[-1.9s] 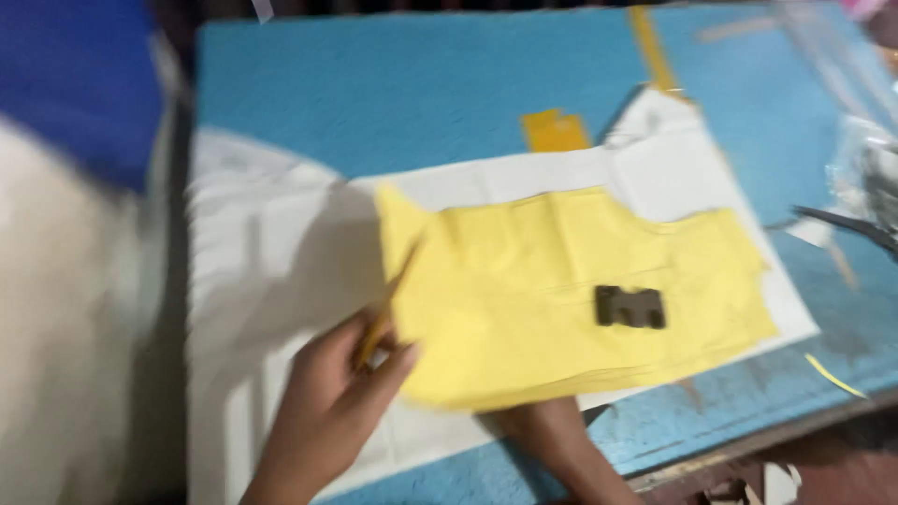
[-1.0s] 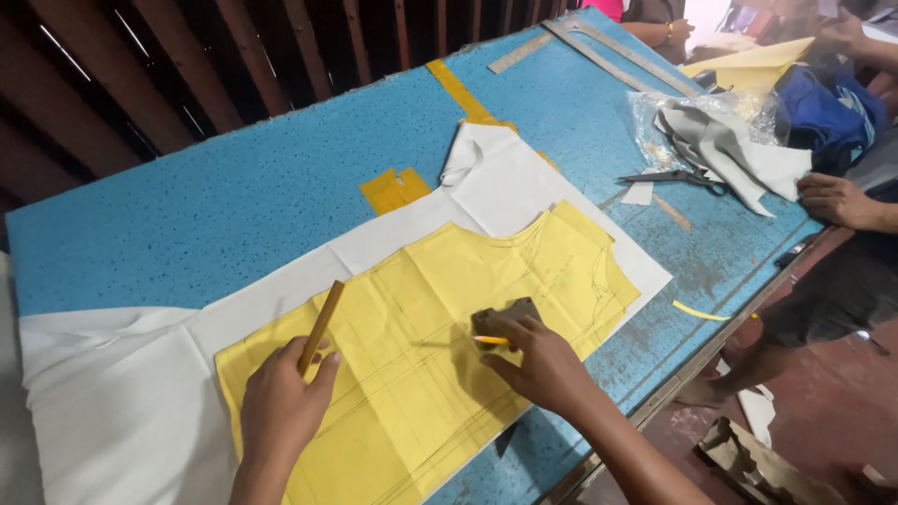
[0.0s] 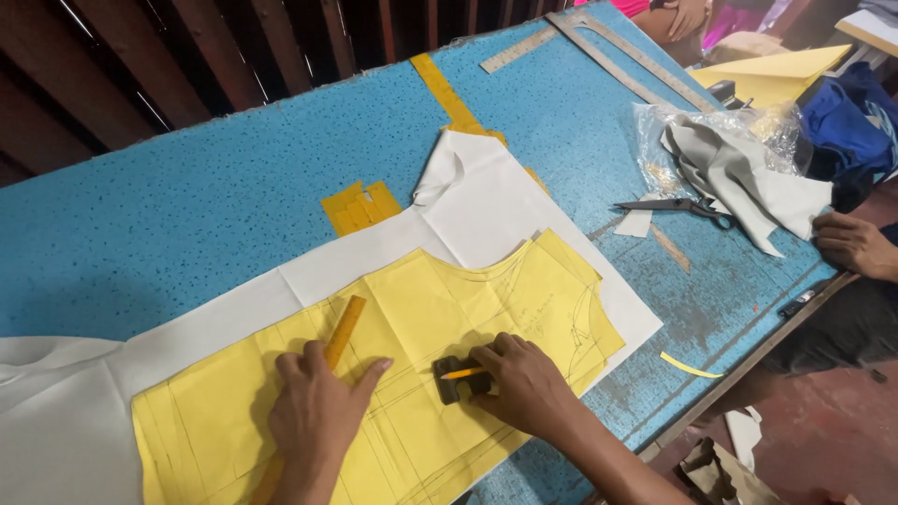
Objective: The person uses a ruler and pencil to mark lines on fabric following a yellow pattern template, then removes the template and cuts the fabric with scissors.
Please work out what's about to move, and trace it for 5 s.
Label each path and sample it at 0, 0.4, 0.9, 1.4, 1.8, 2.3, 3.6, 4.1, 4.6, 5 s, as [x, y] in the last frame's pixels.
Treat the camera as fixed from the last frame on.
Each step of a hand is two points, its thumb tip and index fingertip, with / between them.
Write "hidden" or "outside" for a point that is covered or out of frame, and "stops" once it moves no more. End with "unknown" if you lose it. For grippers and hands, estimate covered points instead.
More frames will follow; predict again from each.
yellow paper pattern template: [386, 376] [383, 378] [253, 355] [57, 366] [114, 303] [219, 110] [596, 103] [604, 73] [626, 132] [626, 132]
wooden ruler: [306, 407] [308, 406] hidden hidden hidden [299, 124] [548, 151] [575, 79] [596, 146] [596, 146]
yellow pencil: [467, 372] [485, 408] [500, 416] [470, 378] [490, 385] [628, 428] hidden hidden hidden [626, 438]
dark notched metal weight: [467, 376] [483, 393] [494, 402] [469, 366] [475, 378] stops
left hand: [388, 361]/[320, 358] [376, 361]/[322, 361] [138, 370]/[117, 385] outside outside [324, 94]/[311, 80] [563, 164]/[557, 171] [607, 107]/[593, 111] [590, 173]/[611, 145] [452, 352]/[441, 314]
right hand: [472, 397]/[470, 363] [486, 422]/[491, 391] [497, 436]/[505, 408] [471, 397]/[474, 361] [486, 407]/[485, 352] [609, 402]/[613, 380] unknown

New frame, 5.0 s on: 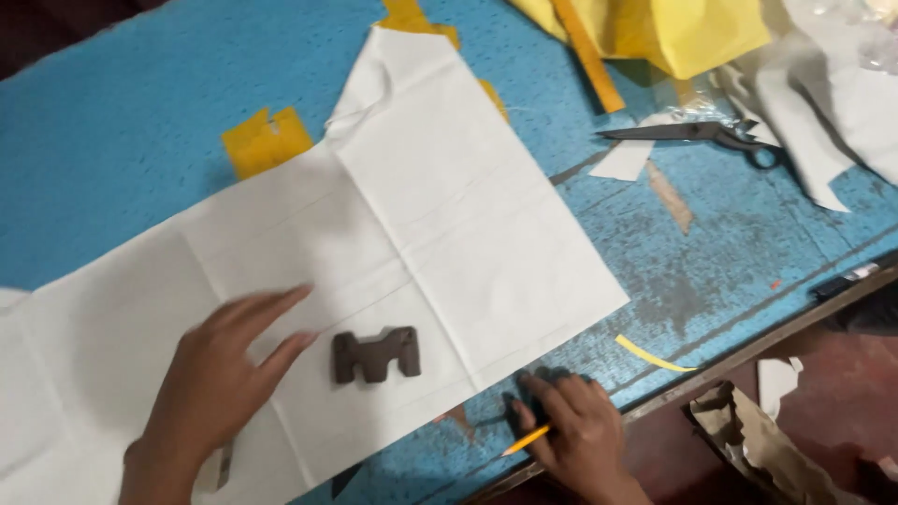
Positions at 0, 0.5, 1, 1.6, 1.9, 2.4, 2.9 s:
yellow pencil: [529, 439] [423, 358] [358, 378] [372, 400] [438, 356] [428, 346] [418, 367]
dark notched metal weight: [375, 353] [375, 353] [360, 367] [350, 388] stops
silver padlock: [213, 469] [199, 450] [204, 448] [218, 444] [215, 448] [197, 461] [197, 461]
left hand: [308, 338]/[309, 289] [175, 499]/[145, 447] [173, 502]/[175, 453] [200, 482]/[189, 445] [209, 480]/[186, 437] outside [151, 490]/[139, 470]
right hand: [516, 404]/[524, 378] [418, 380]/[409, 318] [356, 410]/[354, 366] [363, 427]/[365, 373] [436, 373]/[445, 349] [432, 357]/[427, 339] [513, 370]/[511, 349]

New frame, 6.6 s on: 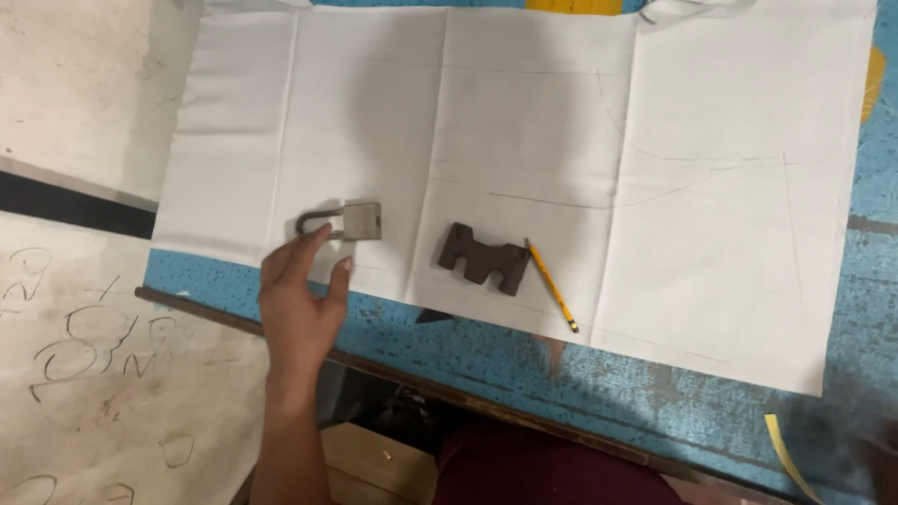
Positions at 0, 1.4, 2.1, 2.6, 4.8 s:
dark notched metal weight: [484, 258] [467, 258] [808, 415] hidden hidden
silver padlock: [344, 222] [378, 345] [376, 337] stops
white fabric: [491, 168] [491, 168] [491, 168] [437, 178] [448, 166]
left hand: [345, 261]/[330, 229] [366, 362]/[370, 319] [263, 141]/[256, 122] [318, 34]/[319, 8] [272, 103]/[234, 48]

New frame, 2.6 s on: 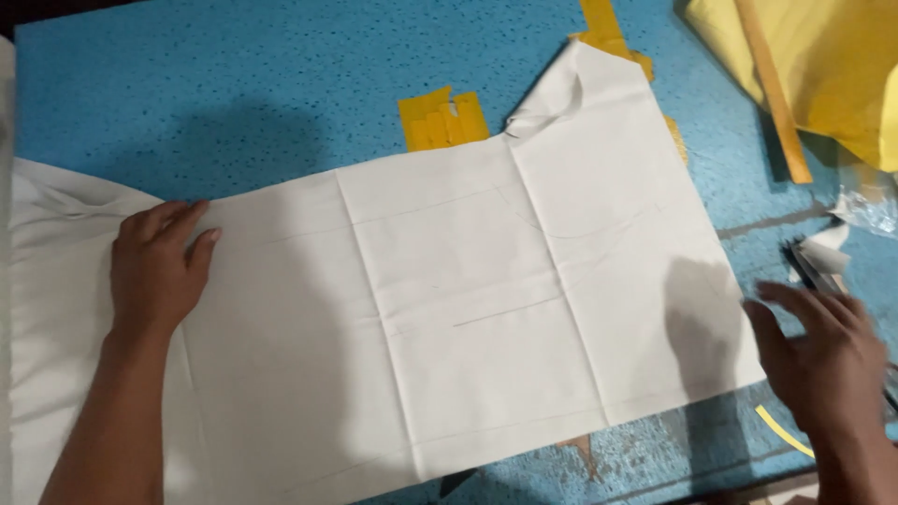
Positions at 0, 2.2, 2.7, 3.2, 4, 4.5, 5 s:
white fabric: [386, 316] [383, 299] [417, 268] [398, 282] stops
left hand: [210, 232]/[202, 206] [173, 323]/[103, 284] [304, 287]/[267, 246] [295, 340]/[260, 286] [294, 334]/[254, 282] [301, 412]/[262, 350] [311, 432]/[274, 360]

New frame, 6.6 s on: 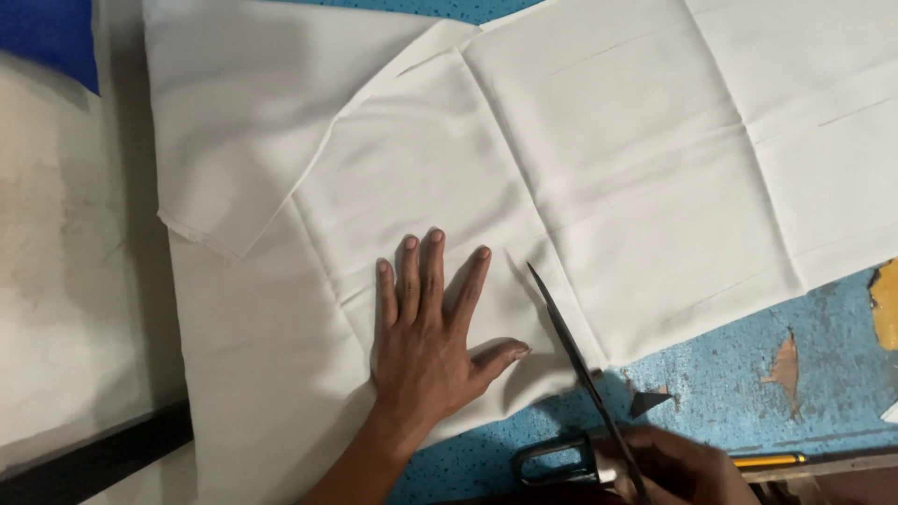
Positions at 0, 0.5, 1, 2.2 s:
black tailor's scissors: hidden [556, 315] [522, 266] [482, 193]
left hand: [531, 350]/[482, 249] [530, 355]/[471, 248] [527, 357]/[466, 250] [446, 125]/[415, 35]

